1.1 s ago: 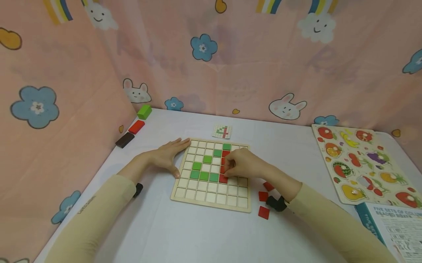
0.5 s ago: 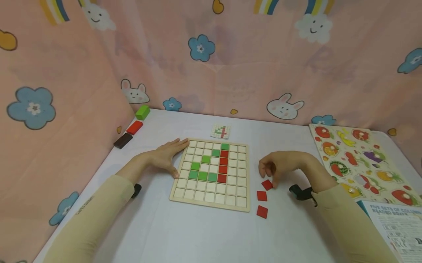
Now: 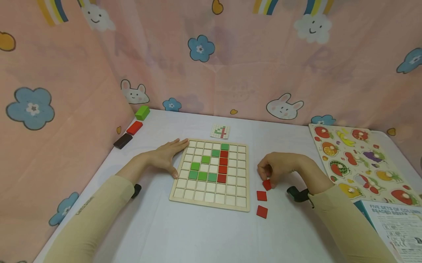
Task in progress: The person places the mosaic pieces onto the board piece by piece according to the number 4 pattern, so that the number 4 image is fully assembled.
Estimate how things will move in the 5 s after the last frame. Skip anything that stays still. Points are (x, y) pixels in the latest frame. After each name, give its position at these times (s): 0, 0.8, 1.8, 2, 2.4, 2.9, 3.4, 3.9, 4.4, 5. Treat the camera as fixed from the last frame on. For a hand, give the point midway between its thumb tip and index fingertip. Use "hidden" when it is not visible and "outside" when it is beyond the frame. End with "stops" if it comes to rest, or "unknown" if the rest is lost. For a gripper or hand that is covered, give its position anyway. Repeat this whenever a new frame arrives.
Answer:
red square mosaic tile: (267, 184) (222, 184) (221, 188) stops
red square mosaic tile: (262, 196) (262, 196) (262, 196) (262, 196) (264, 195) (253, 188) (220, 195) (220, 198) stops
right hand: (269, 184) (224, 182) (261, 193) (263, 195) (264, 196) (250, 188) (222, 192) (235, 196) (263, 209) (265, 212)

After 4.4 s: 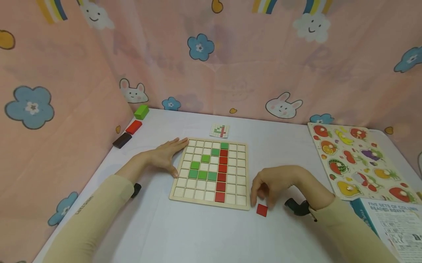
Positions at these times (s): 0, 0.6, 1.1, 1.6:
red square mosaic tile: (262, 210) (263, 211) (254, 197) (232, 176)
right hand: (262, 208) (265, 210) (256, 193) (234, 175)

